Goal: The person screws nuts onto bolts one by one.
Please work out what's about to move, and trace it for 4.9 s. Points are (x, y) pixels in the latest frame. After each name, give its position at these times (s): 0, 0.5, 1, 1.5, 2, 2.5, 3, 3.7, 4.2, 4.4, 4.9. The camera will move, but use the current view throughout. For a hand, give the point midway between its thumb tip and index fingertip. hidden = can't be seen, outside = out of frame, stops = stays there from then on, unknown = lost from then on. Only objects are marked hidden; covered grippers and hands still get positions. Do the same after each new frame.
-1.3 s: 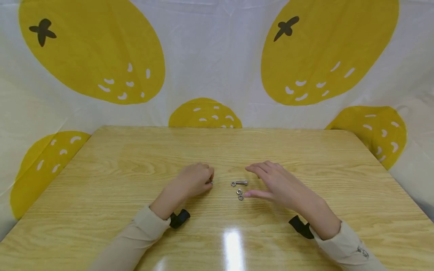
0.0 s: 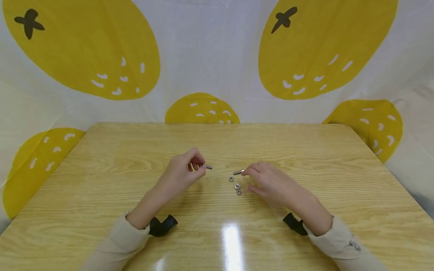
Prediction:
silver hex bolt: (206, 166) (208, 164) (214, 166) (215, 166) (216, 167) (218, 168) (222, 168) (226, 170) stops
silver hex nut: (239, 193) (239, 193) hidden hidden hidden (243, 181) (241, 164) (233, 169) (235, 170) (235, 167) (234, 171)
left hand: (203, 168) (205, 164) (208, 167) (209, 168) (210, 169) (212, 170) (217, 171) (222, 173) (221, 172) stops
right hand: (244, 184) (238, 194) (239, 197) (241, 196) (245, 198) (244, 184) (241, 167) (233, 168) (233, 171) (233, 170) (233, 174)

